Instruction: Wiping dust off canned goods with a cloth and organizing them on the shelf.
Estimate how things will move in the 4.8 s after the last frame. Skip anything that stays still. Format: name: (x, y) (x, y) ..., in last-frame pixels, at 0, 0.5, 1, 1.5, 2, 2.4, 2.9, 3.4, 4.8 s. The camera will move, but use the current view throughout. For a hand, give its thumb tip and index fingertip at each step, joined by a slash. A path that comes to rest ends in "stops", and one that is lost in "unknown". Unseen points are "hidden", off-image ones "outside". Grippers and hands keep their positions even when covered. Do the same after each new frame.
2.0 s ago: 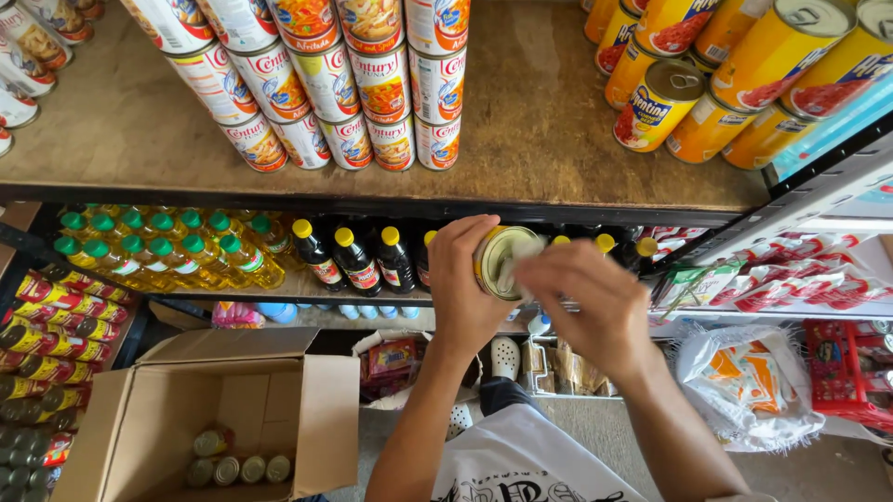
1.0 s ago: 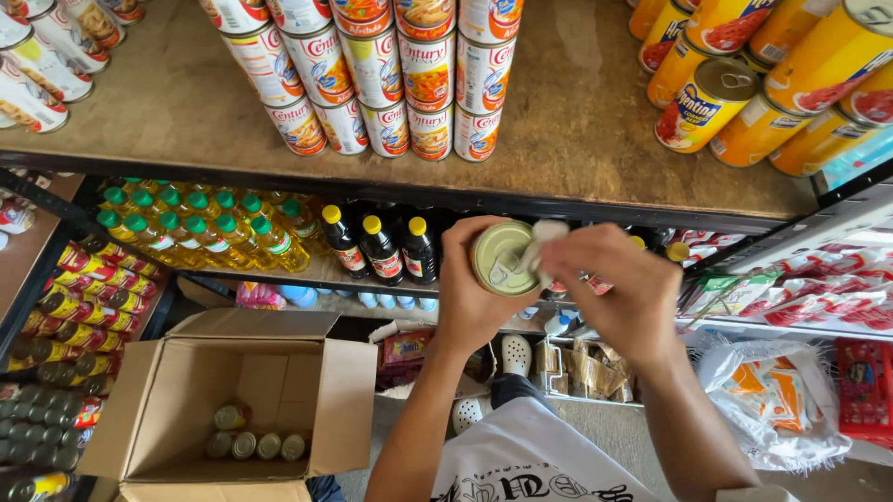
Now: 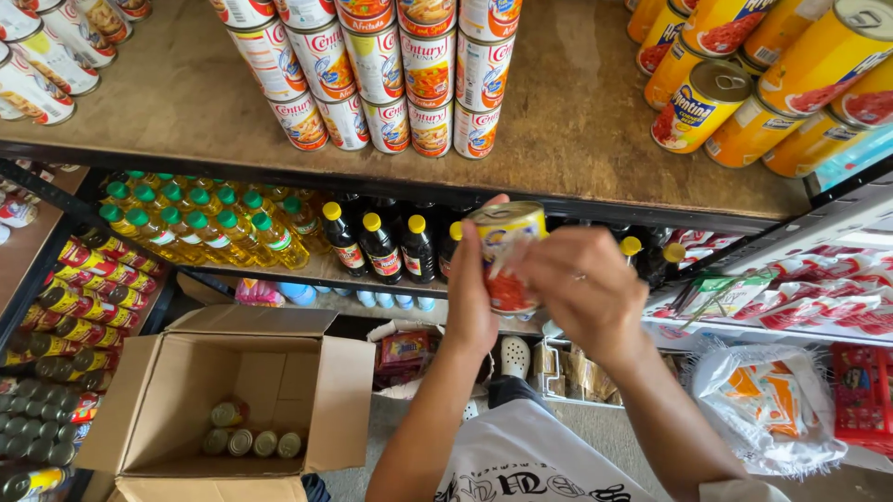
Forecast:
yellow corned beef can: (511, 257) (492, 263) (510, 265) (518, 260) (507, 239) (512, 246) (523, 250) (533, 235) (662, 262)
small white cloth: (511, 257) (496, 314) (523, 244) (518, 259) (500, 288) (495, 279) (551, 215) (517, 269) (715, 233)
left hand: (466, 222)/(503, 201) (461, 238)/(502, 209) (479, 232)/(511, 206) (497, 232)/(504, 222) (478, 232)/(494, 221) (488, 224)/(489, 203) (502, 217)/(521, 202) (490, 202)/(521, 176) (660, 231)/(681, 222)
right hand: (528, 271)/(511, 272) (512, 324)/(502, 328) (528, 267)/(520, 267) (528, 273)/(516, 280) (518, 289)/(505, 294) (531, 288)/(506, 289) (551, 253)/(541, 253) (528, 286)/(517, 287) (705, 270)/(694, 263)

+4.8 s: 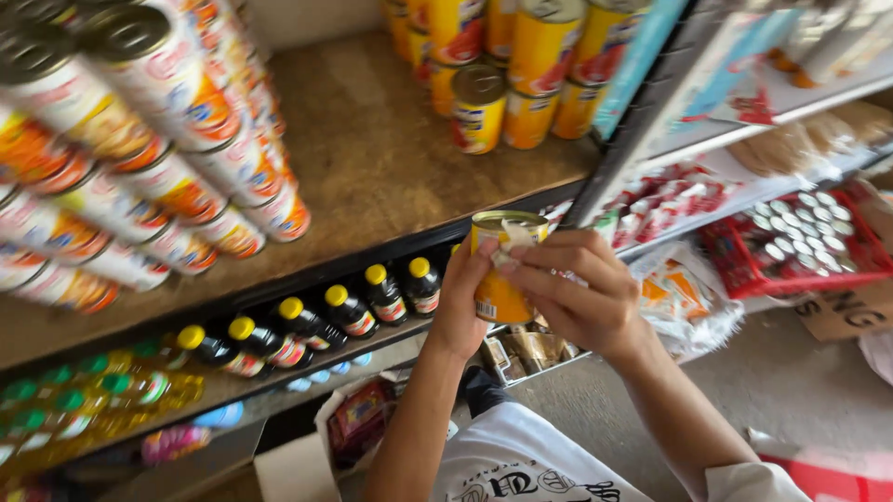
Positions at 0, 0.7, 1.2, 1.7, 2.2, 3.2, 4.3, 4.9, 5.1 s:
yellow corned beef can: (505, 268) (473, 266) (479, 283) (441, 316) (416, 324) (412, 249) (420, 236) (404, 231) (401, 236)
small white cloth: (512, 247) (479, 248) (488, 234) (452, 279) (424, 292) (397, 268) (405, 187) (388, 222) (384, 175)
left hand: (490, 243)/(505, 224) (455, 242)/(460, 222) (461, 262)/(461, 236) (428, 296)/(440, 280) (402, 301)/(419, 282) (382, 240)/(391, 215) (387, 213)/(394, 183) (373, 217)/(388, 189) (375, 216)/(390, 194)
right hand: (518, 284)/(509, 281) (490, 258)/(485, 261) (494, 254)/(492, 250) (453, 300)/(456, 296) (432, 315)/(430, 307) (413, 273)/(407, 277) (415, 210)/(414, 212) (402, 232)/(396, 236) (391, 212)/(388, 213)

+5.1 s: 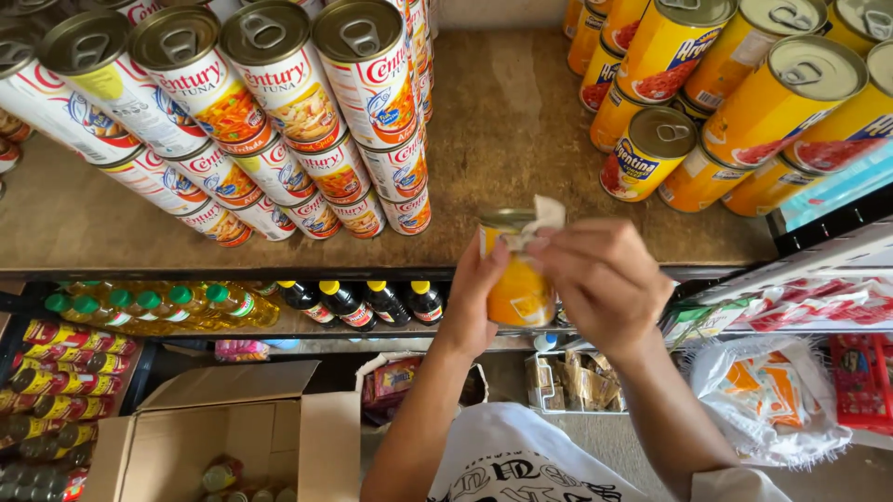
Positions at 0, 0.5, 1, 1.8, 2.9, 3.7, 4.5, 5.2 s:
yellow corned beef can: (518, 271) (499, 253) (499, 274) (507, 280) (532, 315) (526, 307) (523, 309) (504, 269)
small white cloth: (540, 224) (490, 277) (529, 217) (519, 271) (594, 277) (532, 279) (534, 278) (548, 291)
left hand: (501, 244)/(519, 221) (471, 232)/(497, 224) (470, 247)/(495, 225) (492, 251)/(515, 229) (519, 290)/(545, 267) (548, 302)/(529, 256) (548, 295)/(534, 259) (534, 282)/(492, 228)
right hand: (534, 267)/(529, 266) (507, 289)/(495, 293) (531, 257)/(521, 256) (523, 311)/(514, 308) (579, 315)/(589, 308) (537, 303)/(523, 299) (539, 300)/(527, 301) (556, 304)/(547, 301)

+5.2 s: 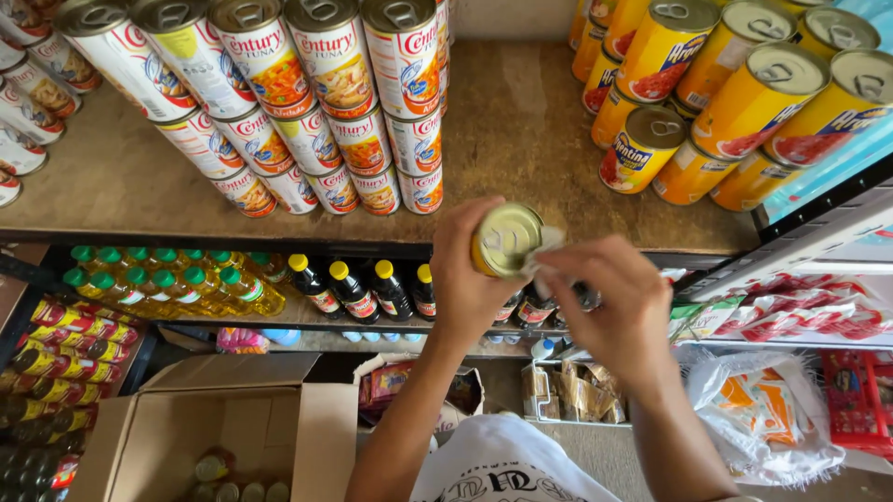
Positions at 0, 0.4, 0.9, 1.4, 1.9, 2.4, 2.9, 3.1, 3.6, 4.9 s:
yellow corned beef can: (505, 241) (504, 244) (513, 244) (534, 243) (644, 97) (663, 92) (692, 81) stops
small white cloth: (544, 257) (530, 287) (552, 273) (583, 259) (650, 269) (687, 271) (613, 269) (547, 287) (353, 372) (288, 448)
yellow corned beef can: (214, 466) (214, 466) (214, 466) (214, 466) (214, 466) (214, 466) (214, 466) (214, 466) (214, 466) (245, 457)
left hand: (532, 255)/(495, 202) (472, 214)/(525, 219) (478, 213)/(530, 220) (508, 214)/(549, 219) (677, 131)/(629, 61) (698, 123)/(646, 54) (596, 253)/(591, 247) (548, 309)/(531, 282) (311, 415)/(306, 409) (249, 457)/(222, 470)
right hand: (551, 270)/(543, 264) (537, 295)/(535, 285) (564, 275)/(551, 280) (588, 265)/(579, 268) (652, 281)/(649, 276) (689, 282)/(685, 274) (623, 277)/(630, 254) (554, 290)/(548, 272) (360, 374)/(348, 365) (295, 445)/(284, 444)

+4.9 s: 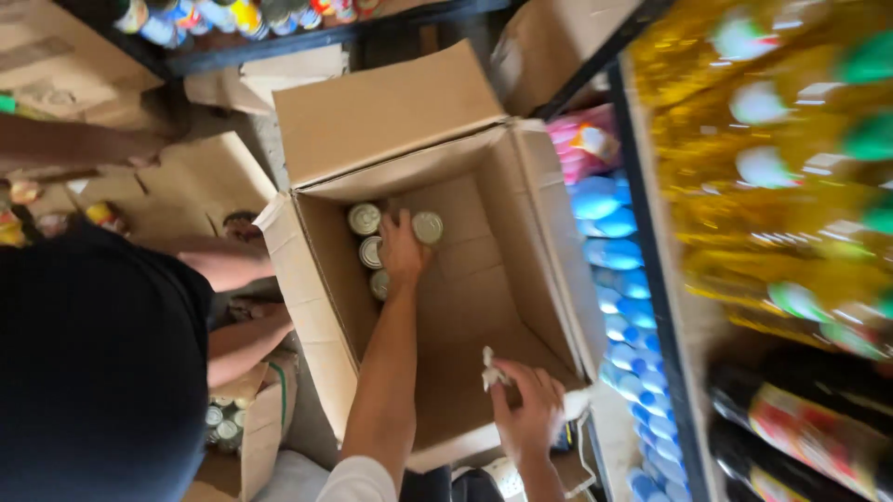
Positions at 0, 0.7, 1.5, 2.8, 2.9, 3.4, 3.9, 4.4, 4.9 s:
small white cloth: (493, 372) outside hidden hidden hidden hidden hidden hidden hidden
yellow corned beef can: (424, 230) outside hidden hidden hidden hidden hidden hidden hidden
left hand: (429, 241)/(406, 215) outside unknown
right hand: (500, 381)/(496, 364) outside unknown

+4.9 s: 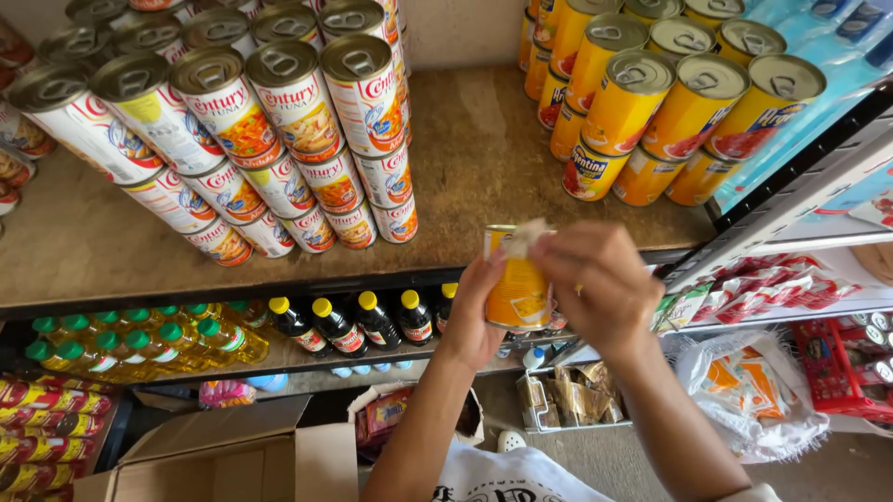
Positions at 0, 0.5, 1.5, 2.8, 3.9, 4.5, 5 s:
small white cloth: (525, 238) (486, 308) (510, 267) (517, 281) (543, 243) (489, 306) (519, 252)
yellow corned beef can: (518, 278) (495, 260) (506, 279) (515, 289) (524, 287) (502, 266) (507, 289)
left hand: (500, 253)/(518, 245) (469, 247)/(490, 237) (487, 263)/(495, 242) (498, 266)/(522, 247) (499, 267)/(530, 252) (474, 249)/(511, 246) (486, 260)/(508, 245)
right hand: (535, 268)/(530, 273) (511, 307)/(504, 317) (528, 286)/(524, 297) (531, 294)/(530, 304) (550, 271)/(552, 286) (513, 307)/(512, 324) (529, 265)/(531, 271)

